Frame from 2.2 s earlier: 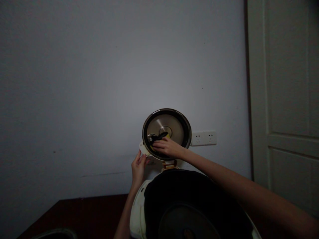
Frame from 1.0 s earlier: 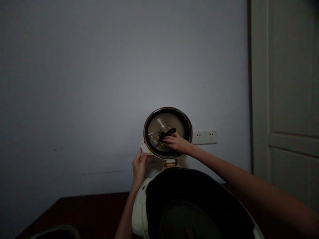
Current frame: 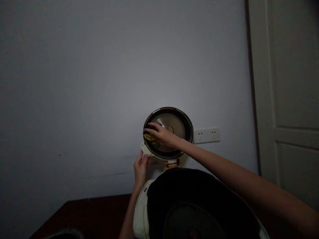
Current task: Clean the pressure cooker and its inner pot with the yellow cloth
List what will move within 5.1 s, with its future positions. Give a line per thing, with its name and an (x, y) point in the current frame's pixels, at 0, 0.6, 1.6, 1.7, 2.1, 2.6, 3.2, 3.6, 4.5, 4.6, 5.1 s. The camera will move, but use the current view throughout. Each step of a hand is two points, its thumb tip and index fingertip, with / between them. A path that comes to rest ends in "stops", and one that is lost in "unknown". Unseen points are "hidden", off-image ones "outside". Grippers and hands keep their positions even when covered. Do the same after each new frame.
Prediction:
yellow cloth with dark backing: (151, 138) (162, 151) (149, 125) (144, 129) (149, 115) (177, 112) (182, 140) (162, 158) (188, 112) (193, 119) (172, 161)
left hand: (146, 155)/(143, 149) (146, 155)/(143, 149) (145, 143)/(144, 144) (147, 145)/(144, 145) (148, 148)/(147, 145) (148, 147)/(147, 143) stops
right hand: (156, 137)/(147, 132) (169, 150)/(159, 148) (153, 137)/(147, 137) (147, 140)/(144, 141) (152, 125)/(153, 126) (177, 118)/(173, 117) (186, 143)/(183, 137) (167, 159)/(164, 153) (188, 127)/(191, 131) (190, 134)/(192, 138) (178, 162)/(174, 160)

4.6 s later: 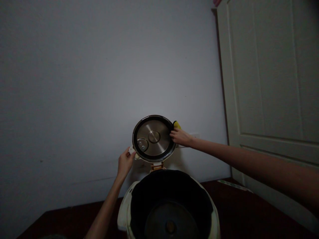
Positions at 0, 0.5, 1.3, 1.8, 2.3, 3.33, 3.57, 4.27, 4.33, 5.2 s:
yellow cloth with dark backing: (176, 126) (157, 164) (179, 134) (150, 161) (173, 155) (138, 137) (136, 148) hidden hidden (157, 113)
right hand: (174, 140)/(175, 143) (162, 165)/(159, 163) (173, 146)/(174, 148) (151, 161)/(149, 161) (172, 154)/(166, 155) (137, 136)/(135, 132) (135, 146)/(134, 146) unknown

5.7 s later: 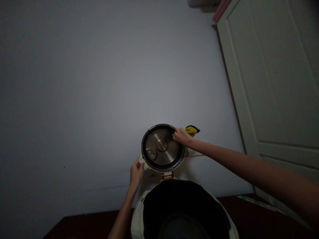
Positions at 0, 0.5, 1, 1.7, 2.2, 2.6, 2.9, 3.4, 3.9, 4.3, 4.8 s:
yellow cloth with dark backing: (190, 131) (190, 160) (162, 170) (167, 171) (169, 172) (187, 157) (193, 139) (192, 164) (195, 140) (195, 134) (190, 166)
right hand: (176, 138)/(176, 140) (177, 167)/(174, 166) (164, 170)/(160, 170) (168, 172)/(165, 174) (167, 173)/(166, 174) (176, 169)/(177, 170) (185, 150)/(186, 153) (178, 168)/(176, 167) (183, 148)/(184, 151) (181, 143)/(181, 145) (180, 163)/(175, 162)

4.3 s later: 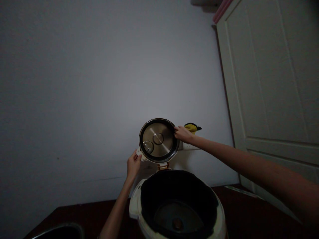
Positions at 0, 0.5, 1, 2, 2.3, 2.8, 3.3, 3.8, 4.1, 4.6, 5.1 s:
yellow cloth with dark backing: (190, 128) (184, 157) (178, 164) (149, 137) (140, 143) (141, 147) (168, 161) (193, 133) (184, 119) (180, 124) (175, 129)
right hand: (177, 136)/(177, 139) (175, 155)/(171, 154) (173, 161)/(168, 158) (146, 131)/(145, 131) (138, 141)/(138, 141) (140, 143)/(139, 143) (165, 160)/(163, 159) (177, 139)/(177, 140) (172, 128)/(172, 131) unknown

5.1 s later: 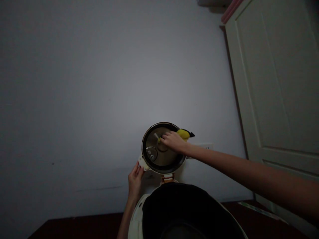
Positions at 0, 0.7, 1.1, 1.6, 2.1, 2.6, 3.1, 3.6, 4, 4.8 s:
yellow cloth with dark backing: (182, 135) (199, 140) (198, 165) (164, 140) (148, 147) (161, 170) (152, 149) (159, 152) (162, 153) (165, 160)
right hand: (164, 143)/(163, 143) (181, 141)/(181, 143) (180, 162)/(179, 161) (160, 135)/(160, 135) (148, 146)/(146, 145) (160, 173)/(157, 171) (142, 161)/(137, 160) (147, 169)/(146, 169) (148, 170)/(147, 171) (154, 178)/(149, 176)

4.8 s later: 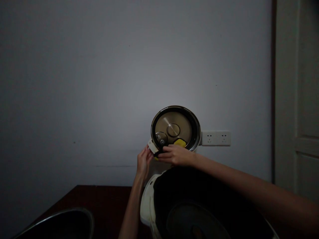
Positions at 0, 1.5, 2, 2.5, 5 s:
yellow cloth with dark backing: (175, 145) (167, 160) (205, 159) (222, 165) (122, 207)
left hand: (149, 147)/(152, 143) (148, 148)/(150, 144) (150, 150)/(149, 144) (148, 144)/(146, 132) (140, 200)/(151, 202)
right hand: (164, 160)/(159, 159) (172, 163)/(163, 163) (214, 166)/(201, 161) (218, 158)/(207, 144) unknown

